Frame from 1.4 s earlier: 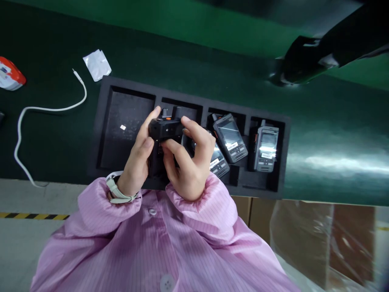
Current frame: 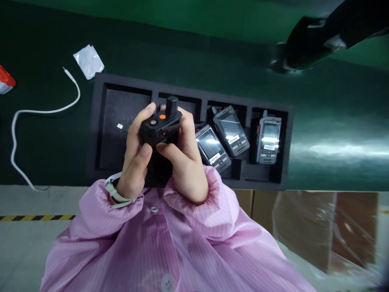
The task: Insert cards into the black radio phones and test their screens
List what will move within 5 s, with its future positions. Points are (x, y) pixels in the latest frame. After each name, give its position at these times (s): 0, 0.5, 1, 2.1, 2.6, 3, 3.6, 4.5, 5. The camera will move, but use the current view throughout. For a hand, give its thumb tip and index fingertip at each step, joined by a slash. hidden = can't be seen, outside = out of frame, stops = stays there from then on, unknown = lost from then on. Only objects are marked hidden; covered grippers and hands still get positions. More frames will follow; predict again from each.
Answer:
black radio phone with open back: (160, 141) (162, 144) (142, 147) (151, 177) (138, 168) (139, 164) (129, 163) (73, 171) (73, 176)
small white SIM card: (120, 127) (120, 127) (120, 127) (120, 127) (120, 127) (120, 127) (120, 127) (120, 127) (150, 124)
left hand: (144, 145)/(150, 110) (146, 148)/(151, 110) (127, 147)/(129, 111) (127, 182)/(126, 133) (105, 160)/(113, 123) (111, 155)/(120, 119) (99, 157)/(106, 122) (75, 165)/(43, 135) (57, 172)/(42, 138)
right hand: (162, 143)/(161, 106) (163, 144)/(159, 105) (145, 158)/(156, 126) (143, 182)/(144, 180) (140, 172)/(134, 169) (141, 167)/(135, 167) (133, 167)/(124, 164) (156, 137)/(148, 131) (120, 129)/(120, 128)

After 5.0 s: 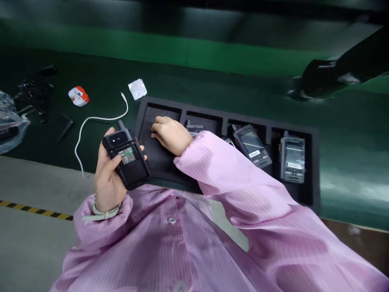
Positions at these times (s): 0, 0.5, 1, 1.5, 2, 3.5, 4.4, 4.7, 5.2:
black radio phone with open back: (127, 158) (165, 154) (206, 147) (209, 147) (206, 145) (208, 143) stops
small white SIM card: (171, 135) (198, 134) (239, 133) (230, 141) (206, 143) hidden hidden hidden hidden
left hand: (120, 152)/(114, 129) (146, 140)/(152, 114) (196, 125)/(203, 117) (198, 127)/(209, 118) (189, 130)/(207, 118) (197, 126)/(209, 117) stops
right hand: (154, 134)/(153, 134) (177, 117)/(170, 120) (248, 121)/(246, 128) (236, 132)/(225, 134) (222, 133)/(212, 138) (212, 146)/(207, 142) (217, 146)/(211, 140) (216, 150)/(211, 148) (209, 148)/(209, 144)

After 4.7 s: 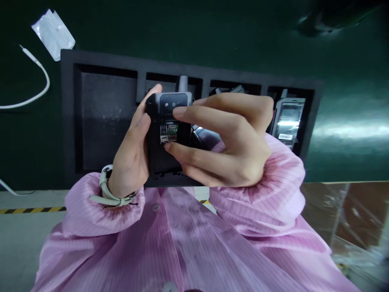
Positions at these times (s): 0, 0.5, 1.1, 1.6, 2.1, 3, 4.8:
left hand: (147, 109)/(168, 90) (146, 111)/(169, 90) (152, 114)/(183, 87) (156, 115)/(178, 87) (147, 111)/(176, 88) (147, 118)/(173, 92) unknown
right hand: (180, 150)/(174, 145) (173, 143)/(171, 138) (164, 138)/(178, 57) (166, 135)/(178, 70) (166, 142)/(179, 60) (159, 135)/(175, 59) (173, 131)/(176, 79)

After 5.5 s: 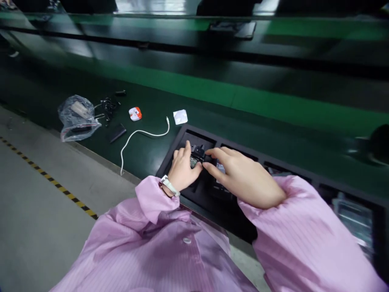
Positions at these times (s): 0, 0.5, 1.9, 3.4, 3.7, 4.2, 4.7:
black radio phone with open back: (195, 160) (212, 140) stops
small silvery white pouch: (181, 117) (181, 117) (234, 123) (242, 156) (244, 140) (240, 146) (232, 153)
left hand: (199, 163)/(189, 141) (170, 158)/(174, 149) (250, 113)/(239, 113) (264, 139)/(252, 138) (261, 150)/(253, 146) (268, 141)/(243, 149) (265, 147)/(233, 153)
right hand: (206, 162)/(205, 156) (207, 166)/(203, 163) (256, 134)/(251, 125) (280, 143)/(270, 147) (278, 148)/(270, 147) (245, 148)/(250, 146) (248, 152)/(240, 153)

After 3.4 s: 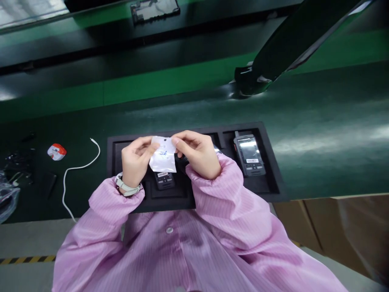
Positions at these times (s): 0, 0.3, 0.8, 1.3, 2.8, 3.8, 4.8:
small silvery white pouch: (163, 154) (157, 141) (158, 146) (157, 155) (158, 141) (158, 141) (159, 144)
left hand: (160, 141)/(156, 140) (165, 149)/(161, 146) (161, 143)/(157, 151) (165, 146)/(153, 159) (154, 138)/(156, 136) (151, 138)/(148, 141) (155, 142)/(151, 144)
right hand: (171, 139)/(170, 143) (171, 145)/(165, 148) (155, 153)/(157, 149) (161, 153)/(156, 157) (172, 145)/(169, 148) (169, 150)/(167, 152) (165, 153)/(165, 151)

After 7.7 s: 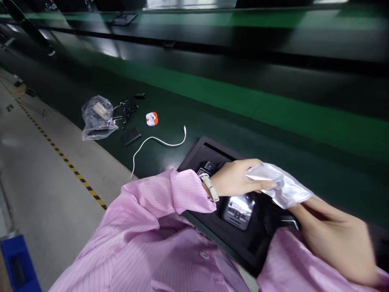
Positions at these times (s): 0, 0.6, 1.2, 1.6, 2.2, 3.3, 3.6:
small silvery white pouch: (280, 184) (286, 186) (283, 184) (279, 183) (288, 171) (294, 158) (287, 156)
left hand: (291, 192)/(266, 178) (292, 199)/(273, 181) (283, 200)/(279, 178) (288, 203)/(276, 176) (308, 188)/(284, 167) (304, 165)/(279, 157) (299, 165)/(279, 154)

